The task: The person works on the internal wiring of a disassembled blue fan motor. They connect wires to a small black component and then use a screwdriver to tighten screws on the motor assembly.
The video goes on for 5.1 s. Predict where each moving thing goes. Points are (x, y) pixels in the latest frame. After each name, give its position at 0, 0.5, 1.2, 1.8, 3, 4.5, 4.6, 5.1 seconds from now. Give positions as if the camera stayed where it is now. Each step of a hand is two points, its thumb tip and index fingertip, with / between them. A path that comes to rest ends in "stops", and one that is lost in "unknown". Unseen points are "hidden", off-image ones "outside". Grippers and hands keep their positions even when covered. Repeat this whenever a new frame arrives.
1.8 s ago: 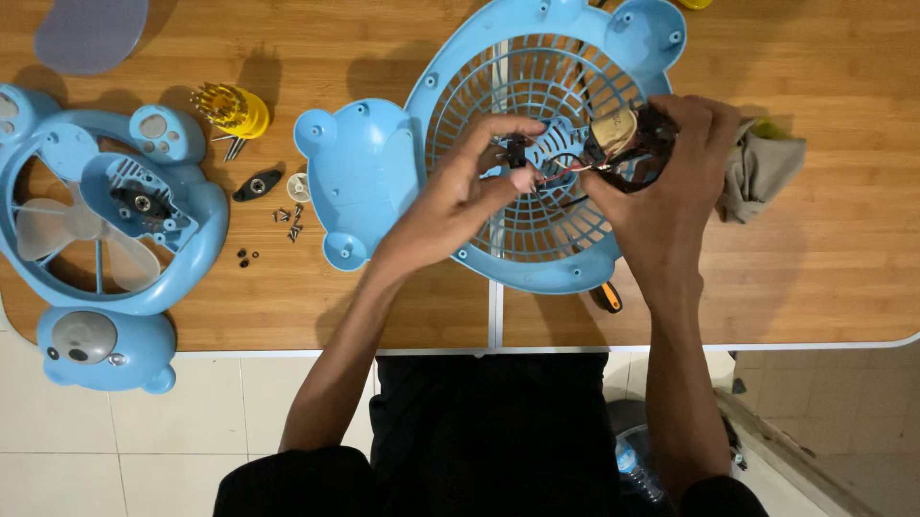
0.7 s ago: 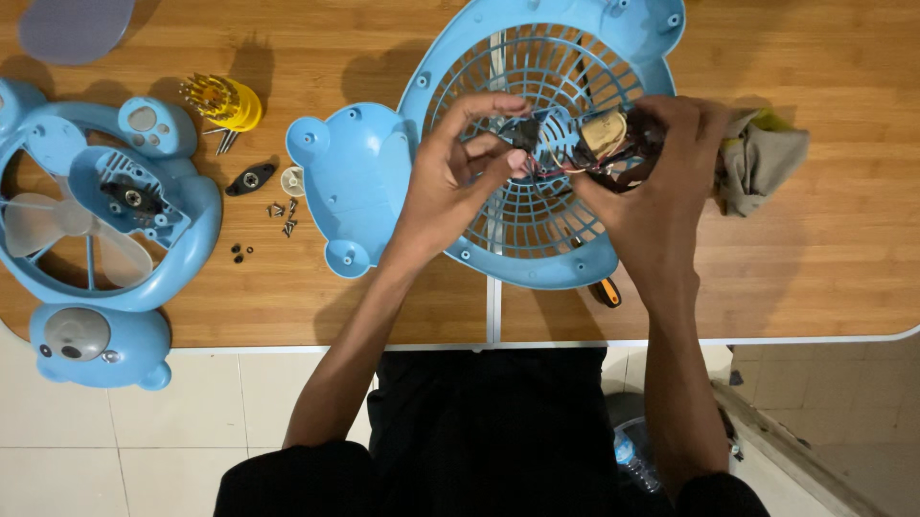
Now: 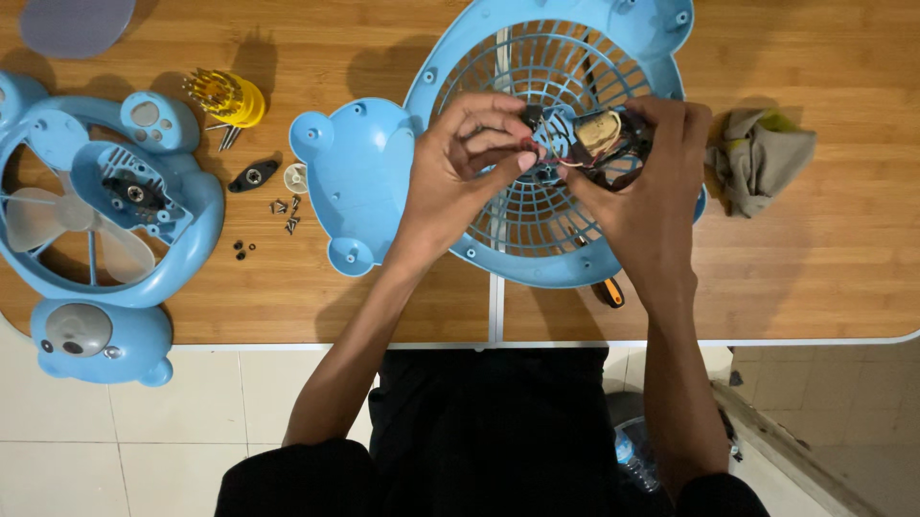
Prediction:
dark motor stator with yellow coil: (612, 144) (611, 143) (609, 145) (636, 131) (616, 130) (574, 143) (574, 143) (572, 130)
small black wired rotary switch: (529, 119) (519, 132) (531, 128) (540, 150) (565, 192) (512, 191) stops
left hand: (531, 161)/(519, 103) (531, 154)/(508, 105) (529, 142)/(533, 111) (531, 155)/(550, 127) (550, 201)/(575, 177) (515, 139)/(515, 99) (544, 124)/(544, 88) (568, 123)/(566, 86)
right hand: (565, 170)/(630, 115) (559, 168)/(629, 118) (559, 170)/(628, 112) (572, 150)/(659, 104) (572, 154)/(639, 103) (548, 175)/(584, 93) (549, 173)/(583, 98) (533, 173)/(583, 92)

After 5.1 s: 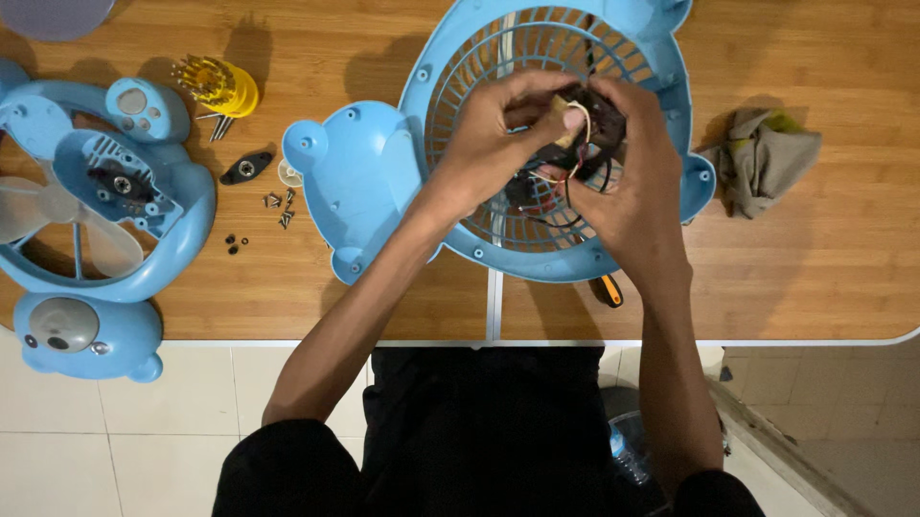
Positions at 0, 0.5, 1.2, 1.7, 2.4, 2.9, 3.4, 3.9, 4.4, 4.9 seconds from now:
blue bear-shaped fan housing with grille: (519, 139) (522, 140) (524, 141) (520, 139) (521, 135) (524, 135) (513, 133) (525, 141) (523, 141) (537, 135)
dark motor stator with yellow coil: (582, 126) (540, 94) (515, 89) (504, 87) (501, 160) (530, 201) (543, 195) (543, 193) (529, 185) (529, 185)
small black wired rotary switch: (519, 188) (519, 188) (519, 188) (533, 174) (613, 111) (605, 112) (599, 104) (593, 118) (572, 128) (533, 119)
left hand: (578, 119)/(577, 81) (542, 87)/(522, 52) (521, 81)/(496, 46) (516, 77)/(488, 43) (527, 159)/(506, 127) (539, 198)/(522, 147) (554, 197)/(535, 171) (537, 204)/(528, 176) (424, 128)/(426, 48) (495, 110)/(507, 55)
right hand: (541, 170)/(597, 87) (523, 207)/(544, 188) (527, 207)/(572, 137) (535, 204)/(552, 166) (603, 136)/(639, 119) (598, 134)/(623, 90) (602, 132)/(619, 99) (597, 141)/(608, 113) (574, 144)/(577, 94) (538, 132)/(539, 100)

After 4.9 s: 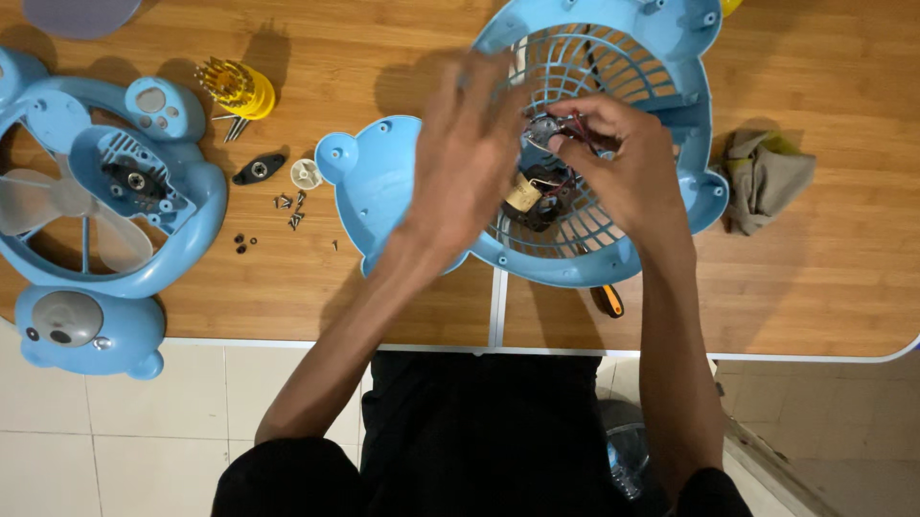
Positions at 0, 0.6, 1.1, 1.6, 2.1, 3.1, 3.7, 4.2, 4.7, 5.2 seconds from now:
dark motor stator with yellow coil: (538, 197) (538, 197) (540, 193) (547, 192) (584, 180) (616, 192) (611, 198) (571, 216) stops
small black wired rotary switch: (548, 132) (550, 130) (550, 129) (551, 130) (532, 115) (537, 144) (542, 140) (544, 132) (546, 149) (545, 150)
left hand: (512, 122)/(527, 70) (543, 153)/(547, 107) (544, 149)/(556, 102) (541, 147)/(561, 100) (524, 140)/(536, 95) (515, 159)/(543, 127) (527, 165)/(545, 126) (522, 143)/(545, 124) (533, 180)/(550, 135) (538, 179)/(546, 134)
right hand: (553, 145)/(554, 114) (594, 127)/(625, 100) (511, 228)/(574, 179) (522, 219)/(574, 166) (570, 211)/(608, 142) (603, 229)/(622, 147) (611, 223)/(631, 172) (701, 172)/(693, 122) (667, 181)/(689, 149) (579, 165)/(588, 144)

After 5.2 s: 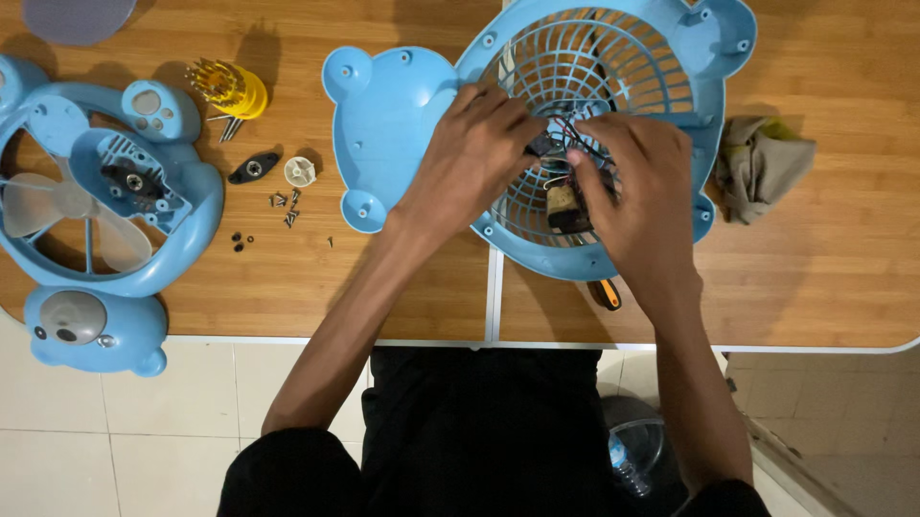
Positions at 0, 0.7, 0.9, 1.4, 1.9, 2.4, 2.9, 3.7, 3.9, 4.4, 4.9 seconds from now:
small black wired rotary switch: (540, 144) (549, 135) (553, 129) (552, 124) (551, 120) (544, 118) (547, 125) (543, 132) stops
left hand: (533, 173)/(541, 127) (545, 160)/(559, 118) (545, 156)/(557, 112) (547, 149)/(551, 106) (545, 144)/(548, 103) (541, 141)/(545, 103) (544, 151)/(548, 107) (539, 158)/(542, 115) (537, 160)/(535, 124) (497, 143)/(519, 114) (505, 145)/(541, 83)
right hand: (575, 158)/(584, 137) (590, 139)/(600, 128) (602, 145)/(619, 131) (593, 180)/(606, 189) (593, 210)/(597, 182) (596, 214)/(605, 201) (591, 167)/(594, 152) (571, 151)/(587, 110) (543, 165)/(551, 113) (542, 149)/(544, 114) (534, 155)/(552, 123)

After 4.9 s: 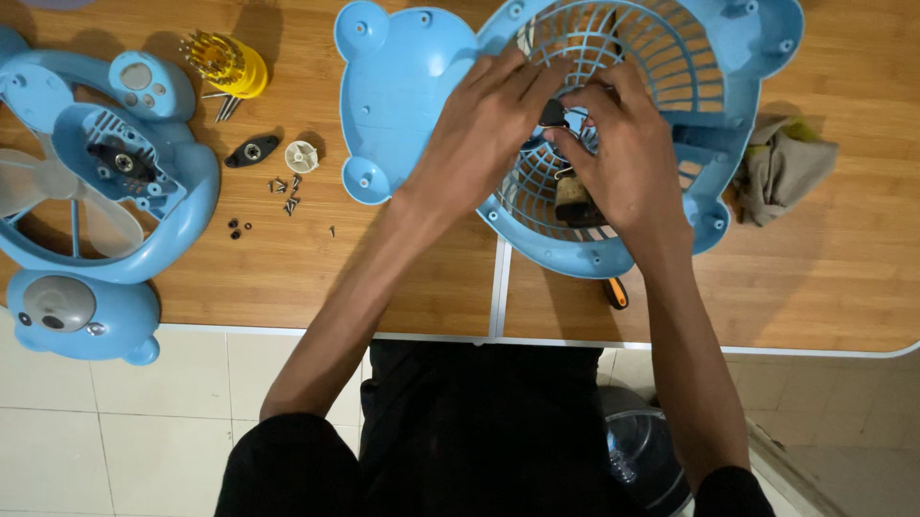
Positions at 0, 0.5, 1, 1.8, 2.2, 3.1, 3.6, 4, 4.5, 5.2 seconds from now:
left hand: (518, 126)/(561, 60) (534, 144)/(546, 91) (549, 142)/(548, 87) (551, 151)/(553, 86) (544, 138)/(544, 83) (548, 134)/(544, 117) (536, 141)/(544, 102) (543, 141)/(541, 99) (525, 141)/(545, 84) (534, 142)/(534, 118)
right hand: (548, 138)/(569, 104) (543, 131)/(574, 108) (542, 140)/(574, 117) (557, 152)/(559, 114) (569, 137)/(568, 112) (557, 151)/(574, 109) (566, 143)/(582, 128) (560, 138)/(579, 131) (575, 131)/(582, 111) (585, 123)/(596, 114)

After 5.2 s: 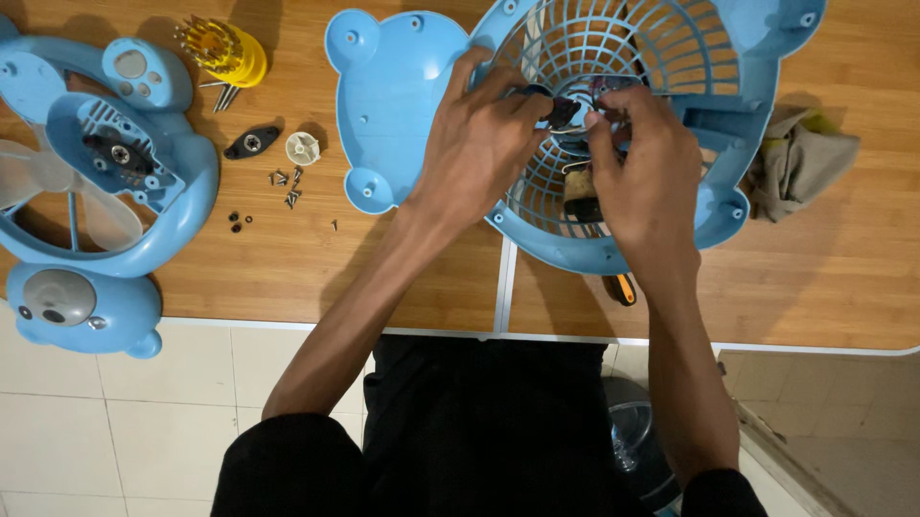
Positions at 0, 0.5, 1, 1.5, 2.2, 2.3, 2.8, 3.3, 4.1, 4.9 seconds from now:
dark motor stator with yellow coil: (581, 195) (581, 195) (581, 195) (581, 195) (589, 195) (589, 194) (595, 187) (672, 164) (676, 124) (672, 100)
small black wired rotary switch: (561, 111) (557, 125) (553, 127) (550, 129) (550, 133) (551, 131) (556, 129) (562, 117) (555, 106) (557, 126)
left hand: (542, 136)/(544, 110) (538, 167)/(539, 132) (528, 122)/(560, 93) (532, 130)/(546, 113) (531, 137)/(542, 113) (539, 148)/(541, 114) (548, 153)/(548, 112) (562, 147)/(548, 99) (555, 132)/(551, 78) (546, 150)/(546, 101)
right hand: (596, 117)/(608, 107) (581, 118)/(572, 107) (564, 114)/(571, 101) (590, 115)/(586, 97) (541, 219)/(630, 179) (545, 215)/(631, 170) (556, 213)/(629, 157) (619, 190)/(696, 122) (633, 154)/(691, 70) (653, 132)/(665, 44)

